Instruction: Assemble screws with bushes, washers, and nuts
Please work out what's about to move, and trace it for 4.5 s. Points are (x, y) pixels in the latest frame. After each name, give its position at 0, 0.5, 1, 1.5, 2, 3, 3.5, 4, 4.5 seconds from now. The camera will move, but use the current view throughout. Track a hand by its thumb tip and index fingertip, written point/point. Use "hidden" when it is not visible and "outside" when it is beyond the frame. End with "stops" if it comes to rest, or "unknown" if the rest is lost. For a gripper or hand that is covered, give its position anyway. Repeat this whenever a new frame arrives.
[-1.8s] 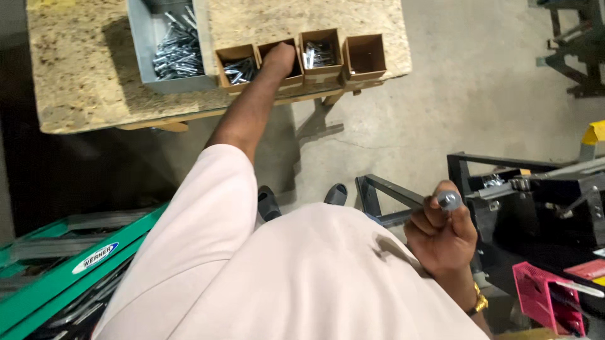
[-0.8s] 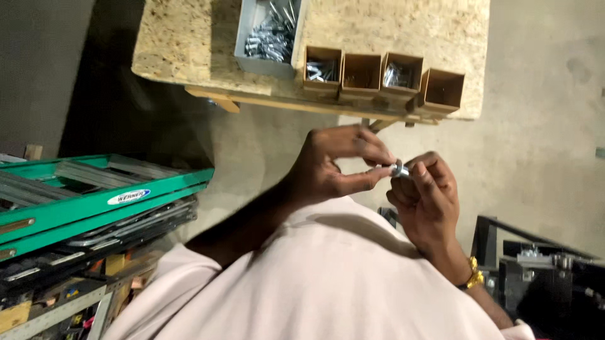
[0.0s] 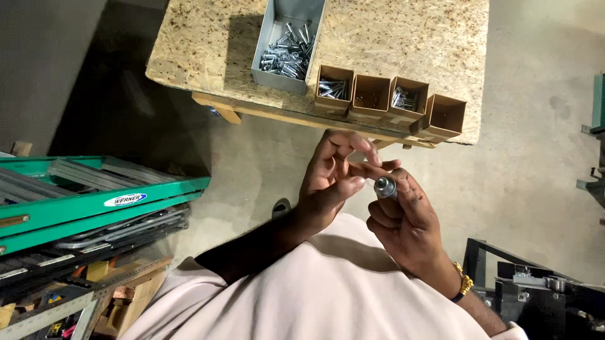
screw with bush and washer: (386, 188) (391, 190) (396, 191) (399, 196) (381, 193) (283, 58) hidden hidden hidden
left hand: (365, 179)/(365, 148) (386, 196)/(372, 153) (395, 205)/(388, 158) (401, 211)/(396, 166) (387, 209)/(384, 165) (287, 58)/(284, 52) (335, 72)/(333, 66) (385, 101)/(384, 100) (390, 101)/(387, 101)
right hand: (402, 181)/(396, 192) (403, 186)/(395, 195) (413, 191)/(408, 200) (416, 190)/(409, 201) (398, 192)/(389, 201) (365, 182)/(360, 171) (397, 211)/(385, 207) (442, 202)/(427, 195) (489, 213)/(469, 211)

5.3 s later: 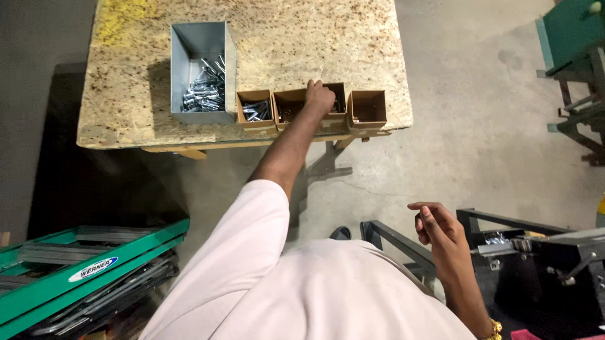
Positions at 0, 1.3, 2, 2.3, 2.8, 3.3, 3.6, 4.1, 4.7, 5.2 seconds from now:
tubular metal bush: hidden (263, 214) (263, 216) (264, 212) (316, 202) (308, 216) (295, 215) (289, 203) (348, 192) (374, 193)
left hand: (326, 111)/(324, 113) (271, 218)/(268, 217) (271, 220)/(267, 222) (271, 216)/(267, 218) (312, 207)/(311, 200) (306, 221)/(303, 214) (295, 221)/(292, 208) (292, 209)/(288, 196) (270, 108)/(268, 113) (261, 102)/(261, 106)
right hand: (423, 208)/(408, 209) (355, 110)/(358, 104) (360, 98)/(362, 102) (364, 97)/(372, 91) (320, 172)/(305, 173) (316, 186)/(313, 187) (315, 197)/(314, 197) (327, 176)/(308, 210) (360, 195)/(345, 199) (384, 207)/(366, 197)

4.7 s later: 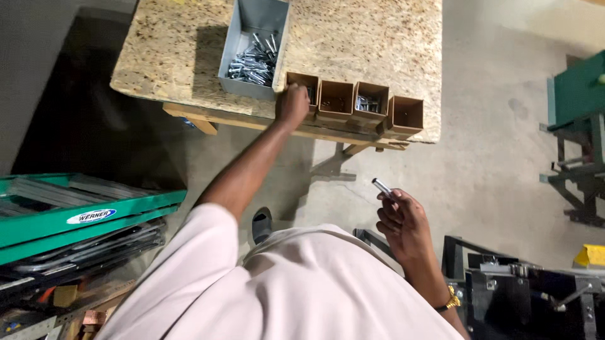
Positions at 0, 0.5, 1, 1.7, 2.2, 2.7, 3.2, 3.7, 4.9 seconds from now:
tubular metal bush: (383, 188) (408, 194) (420, 192) (422, 172) (403, 144) (373, 157) (357, 160) (349, 177) (374, 193)
long steel screw: hidden hidden hidden (368, 122) (390, 185) (365, 175) (355, 174) (344, 195) (367, 207)
left hand: (307, 98)/(304, 102) (295, 91)/(294, 95) (300, 100)/(301, 100) (339, 148)/(350, 152) (365, 216)/(385, 214) (358, 195)/(366, 186) (357, 203)/(362, 198) (341, 207)/(343, 202) (355, 229)/(360, 216)
right hand: (394, 194)/(378, 195) (415, 209)/(398, 196) (426, 206)/(408, 191) (426, 183)/(408, 169) (410, 154)/(381, 142) (366, 180)/(356, 188) (361, 183)/(351, 200) (385, 153)/(367, 188) (384, 175)/(368, 140)

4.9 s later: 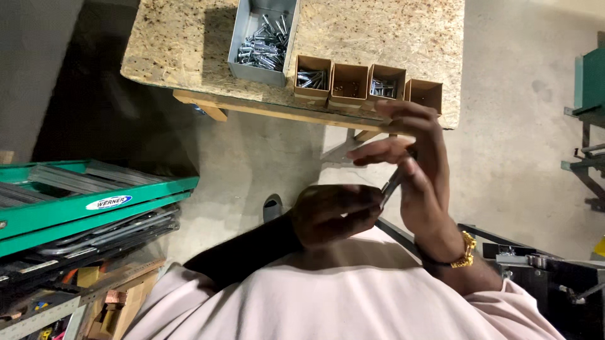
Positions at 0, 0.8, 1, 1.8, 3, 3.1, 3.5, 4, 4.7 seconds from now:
tubular metal bush: (393, 181) (429, 197) (430, 188) (424, 170) hidden hidden hidden (384, 180) hidden
long steel screw: (386, 195) (413, 212) (414, 204) (425, 157) (515, 248) (517, 246) (469, 212) (380, 179) (369, 180)
flat steel washer: hidden (446, 181) (446, 171) (425, 154) (519, 248) (521, 246) (469, 212) (380, 179) (370, 180)
small steel nut: hidden hidden hidden hidden hidden hidden hidden (372, 177) (359, 180)
left hand: (372, 218)/(377, 205) (392, 237)/(370, 247) (386, 235)/(393, 234) (404, 209)/(401, 207) (338, 79)/(339, 84) (334, 82)/(337, 86) (388, 115)/(391, 109) (371, 183)/(373, 175) (358, 186)/(364, 176)
right hand: (409, 162)/(389, 124) (537, 145)/(469, 71) (512, 168)/(430, 144) (440, 154)/(423, 175) (517, 249)/(505, 254) (527, 246)/(506, 252) (480, 212)/(465, 219) (388, 176)/(390, 185) (375, 175)/(376, 185)

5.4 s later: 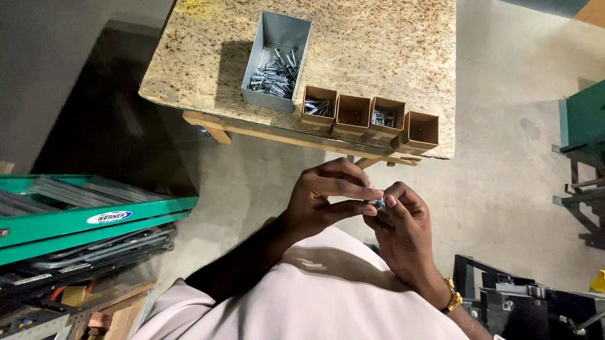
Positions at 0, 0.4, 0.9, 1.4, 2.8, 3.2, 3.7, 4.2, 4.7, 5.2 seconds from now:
long steel screw: (380, 203) (379, 203) (379, 211) (376, 209) (379, 204) (375, 206) (376, 208) (375, 204) (373, 192) (367, 183)
flat steel washer: (381, 203) (380, 203) (380, 211) (376, 210) (379, 204) (381, 208) (378, 209) (376, 204) (373, 192) (367, 183)
small steel nut: (375, 202) (375, 203) (377, 211) (374, 207) (375, 201) (375, 207) (376, 209) (373, 199) (370, 191) (364, 182)
left hand: (374, 211)/(379, 195) (375, 220)/(377, 196) (378, 221)/(382, 190) (372, 208)/(384, 185) (387, 231)/(379, 171) (381, 221)/(371, 183) (381, 228)/(376, 184) (374, 209)/(363, 187) (367, 197)/(353, 171) (370, 193)/(360, 165)
right hand: (388, 196)/(391, 213) (389, 196)/(389, 209) (385, 201)/(385, 210) (384, 204)/(383, 210) (386, 197)/(380, 200) (385, 200)/(383, 208) (388, 206)/(385, 213) (381, 195)/(366, 212) (378, 196)/(367, 189) (371, 187)/(367, 181)

